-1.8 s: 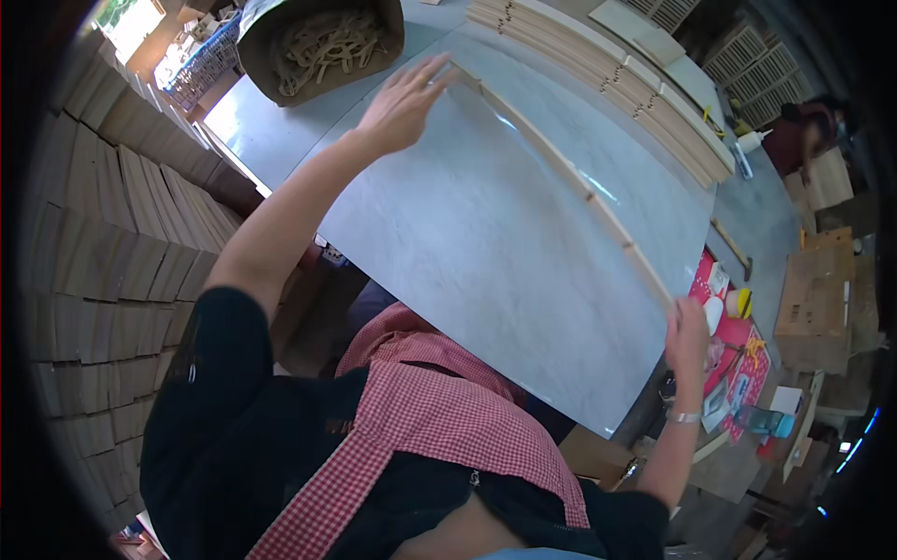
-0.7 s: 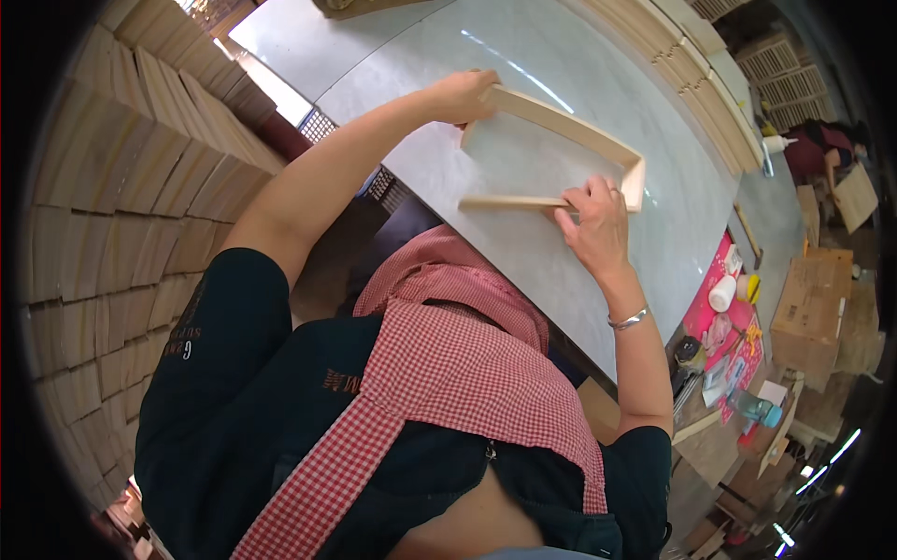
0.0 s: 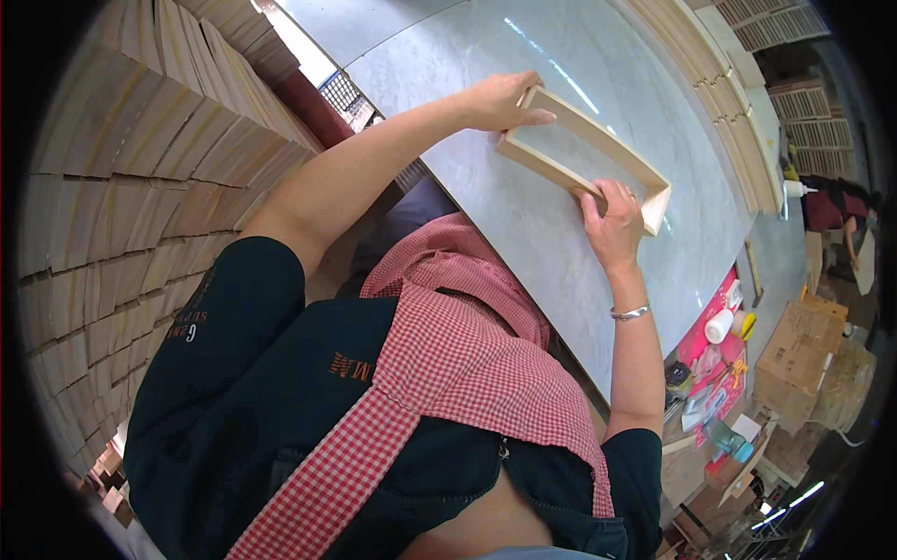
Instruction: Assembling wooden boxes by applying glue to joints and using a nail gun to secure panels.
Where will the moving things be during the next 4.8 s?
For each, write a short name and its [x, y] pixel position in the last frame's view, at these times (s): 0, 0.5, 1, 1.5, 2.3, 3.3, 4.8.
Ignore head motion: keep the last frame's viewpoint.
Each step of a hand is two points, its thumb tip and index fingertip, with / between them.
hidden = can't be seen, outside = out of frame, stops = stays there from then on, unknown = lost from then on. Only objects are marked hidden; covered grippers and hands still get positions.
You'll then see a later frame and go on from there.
folding wooden box frame: [582, 158] [589, 153] [605, 164] [558, 163] [597, 198] [596, 210] [618, 233]
tan rubber band: hidden hidden hidden hidden [652, 313] [654, 293] [630, 260]
left hand: [534, 119]/[537, 83] [510, 156]/[531, 94] [508, 180]/[535, 124] [509, 180]/[541, 120] [505, 169]/[549, 118] [495, 173]/[548, 117] [620, 227]/[603, 236]
right hand: [584, 194]/[594, 190] [546, 179]/[544, 145] [526, 103]/[520, 80] outside [672, 296]/[685, 274] [625, 302]/[668, 254] [626, 291]/[636, 286]

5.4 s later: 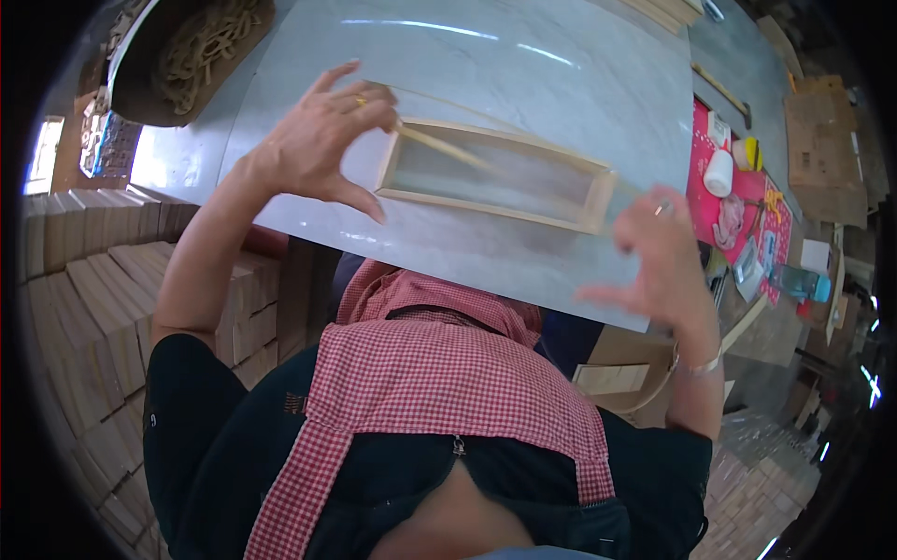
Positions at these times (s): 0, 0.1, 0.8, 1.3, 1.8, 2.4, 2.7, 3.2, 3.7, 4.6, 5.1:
folding wooden box frame: [493, 175] [493, 175] [495, 174] [496, 173] [506, 150] [497, 162] [500, 162] [504, 159] [496, 156] [507, 153] [507, 137]
tan rubber band: [498, 161] [522, 147] [487, 204] [492, 204] [510, 120] [492, 193] [492, 198] [498, 195] [492, 192] [512, 131] [500, 172]
left hand: [384, 221]/[380, 135] [372, 208]/[372, 120] [379, 197]/[367, 175] [383, 166]/[392, 157] [374, 122]/[390, 129] [393, 178]/[394, 103] [396, 184]/[406, 102] [393, 190]/[405, 106] [399, 180]/[402, 96] [388, 146]/[391, 148] [325, 143]/[327, 169]
right hand: [587, 298]/[632, 261] [610, 264]/[652, 229] [581, 246]/[607, 251] [607, 211]/[607, 186] [643, 164]/[633, 153] [598, 243]/[624, 166] [595, 237]/[610, 158] [598, 221]/[611, 145] [599, 222]/[615, 146] [626, 188]/[620, 195] [716, 164]/[734, 173]

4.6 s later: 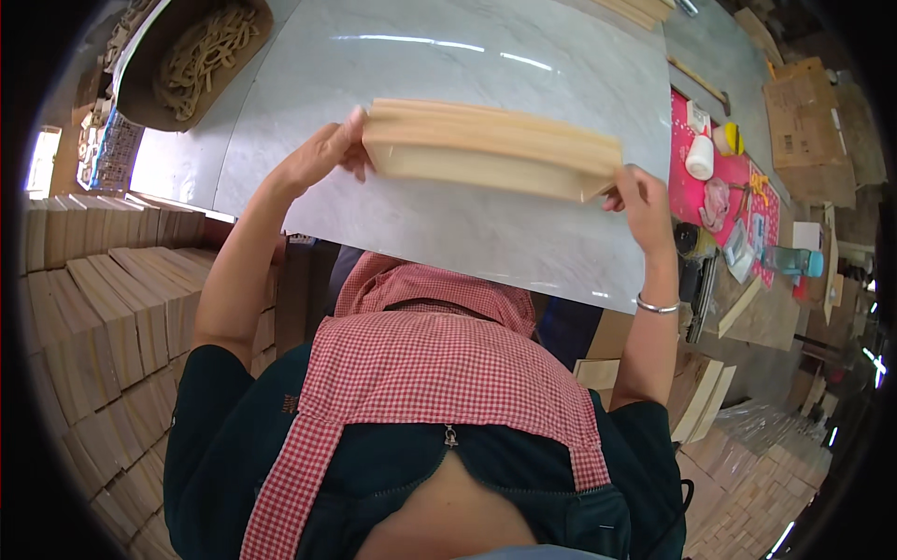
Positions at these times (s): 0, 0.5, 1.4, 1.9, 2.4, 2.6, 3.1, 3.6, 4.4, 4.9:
tan rubber band: [493, 126] [486, 166] stops
white glue bottle with red nozzle: [701, 155] [703, 151] [576, 147] [462, 149] [459, 118] [461, 100] [531, 116] [622, 158] [648, 218] [498, 180]
left hand: [378, 143]/[381, 147] [319, 144]/[322, 169] [349, 173]/[341, 179] [347, 177]/[338, 181] [344, 178]/[337, 184] [343, 179]/[337, 185] [341, 179]/[335, 185] [340, 177]/[332, 185] [339, 176]/[330, 184] [343, 175]/[336, 180]
right hand: [605, 170]/[601, 179] [694, 146]/[712, 154] [605, 158]/[614, 145] [486, 156]/[513, 130] [468, 131]/[510, 99] [468, 114]/[511, 83] [529, 126]/[572, 104] [615, 162]/[655, 154] [643, 221]/[680, 215] [499, 191]/[539, 160]

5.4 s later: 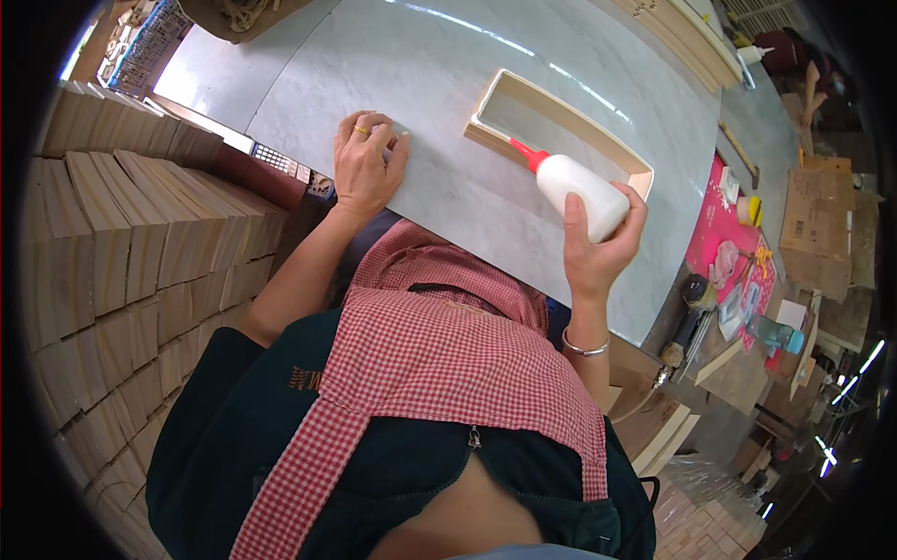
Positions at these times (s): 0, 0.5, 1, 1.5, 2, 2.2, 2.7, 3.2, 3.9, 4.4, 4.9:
white glue bottle with red nozzle: [577, 192] [648, 258] [671, 280] [734, 225] [727, 226] stops
thin rectangular wooden panel: hidden hidden hidden hidden [616, 393] [616, 393] [587, 393] [619, 449] [569, 143] [567, 147] [564, 140]
left hand: [402, 140]/[393, 142] [398, 138]/[388, 142] [393, 138]/[384, 140] [379, 137]/[375, 135] [354, 132]/[353, 132] [356, 112]/[358, 110] [365, 108]/[362, 108] [370, 104]/[371, 104] [450, 135]/[445, 109] [461, 131]/[460, 119] [456, 124]/[450, 113]
right hand: [569, 198]/[614, 186] [643, 260]/[674, 259] [667, 282]/[690, 285] [728, 225]/[736, 244] [740, 295]/[737, 294] [686, 422]/[673, 419] [554, 370]/[544, 391] [580, 423]/[585, 449] [632, 237]/[660, 168] [631, 223]/[644, 158] [623, 208]/[636, 154]

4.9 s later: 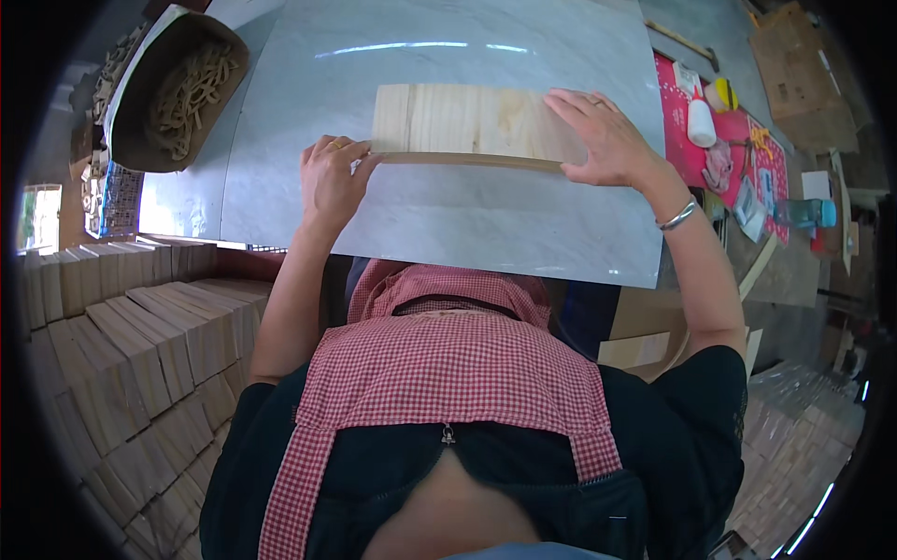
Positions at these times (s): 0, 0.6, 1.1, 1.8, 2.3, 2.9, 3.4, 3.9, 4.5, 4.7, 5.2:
thin rectangular wooden panel: [476, 122] [481, 125] [478, 151] [471, 157] [482, 154] [471, 147] [472, 145] [470, 149] [473, 148] stops
yellow pneumatic nail gun: [718, 217] [718, 217] [718, 217] [718, 217] [718, 217] [701, 222] [698, 237] [698, 237] [706, 225] [727, 218] [657, 222]
left hand: [374, 158]/[366, 151] [369, 157]/[363, 151] [351, 208]/[341, 195] [526, 197]/[522, 159] [542, 191]/[525, 151] [562, 185]/[549, 153] [563, 184]/[545, 154] [558, 190]/[544, 157] [562, 183]/[550, 150] [560, 184]/[548, 156] [564, 186]/[559, 151]
right hand: [570, 155]/[552, 98] [587, 171]/[588, 170] [584, 190]/[585, 184] [564, 142]/[569, 141] [572, 139]/[572, 145] [691, 241]/[710, 230] [600, 211]/[601, 200] [587, 201]/[587, 199] [696, 246]/[714, 236] [708, 245]/[715, 244] [646, 252]/[654, 258]

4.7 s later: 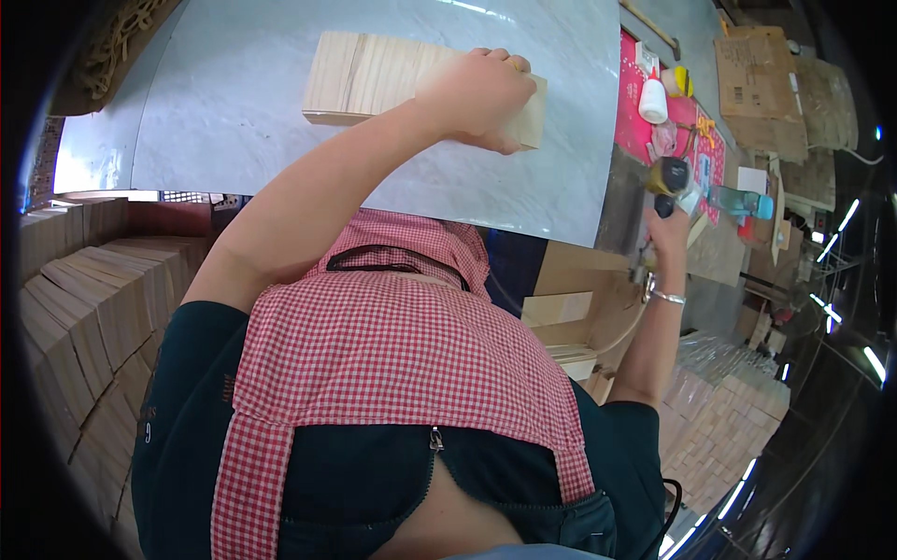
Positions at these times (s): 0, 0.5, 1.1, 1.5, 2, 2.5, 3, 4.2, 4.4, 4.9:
folding wooden box frame: [343, 119] [343, 119] [343, 119] [343, 119] [343, 119] [343, 119] [411, 125] [429, 118] [373, 96] [386, 90]
thin rectangular wooden panel: [421, 85] [424, 85] [424, 87] [423, 89] [423, 91] [421, 90] [426, 88] [471, 77] [470, 72] [478, 62]
yellow pneumatic nail gun: [667, 189] [616, 180] [616, 158] [611, 151] [619, 108] [614, 107] [614, 142] [578, 128] [531, 127] [501, 124]
left hand: [510, 131]/[502, 101] [514, 133]/[513, 98] [516, 135]/[522, 94] [516, 133]/[524, 93] [514, 140]/[518, 93] [515, 140]/[524, 91] [334, 117]/[346, 69] [388, 114]/[385, 77] [390, 119]/[386, 78] [405, 117]/[401, 68]
right hand: [645, 210]/[652, 211] [601, 208]/[607, 215] [596, 181]/[602, 193] [593, 173]/[599, 186] [605, 128]/[612, 141] [600, 127]/[607, 144] [601, 160]/[609, 180] [561, 166]/[575, 156] [520, 164]/[538, 158] [486, 165]/[505, 159]

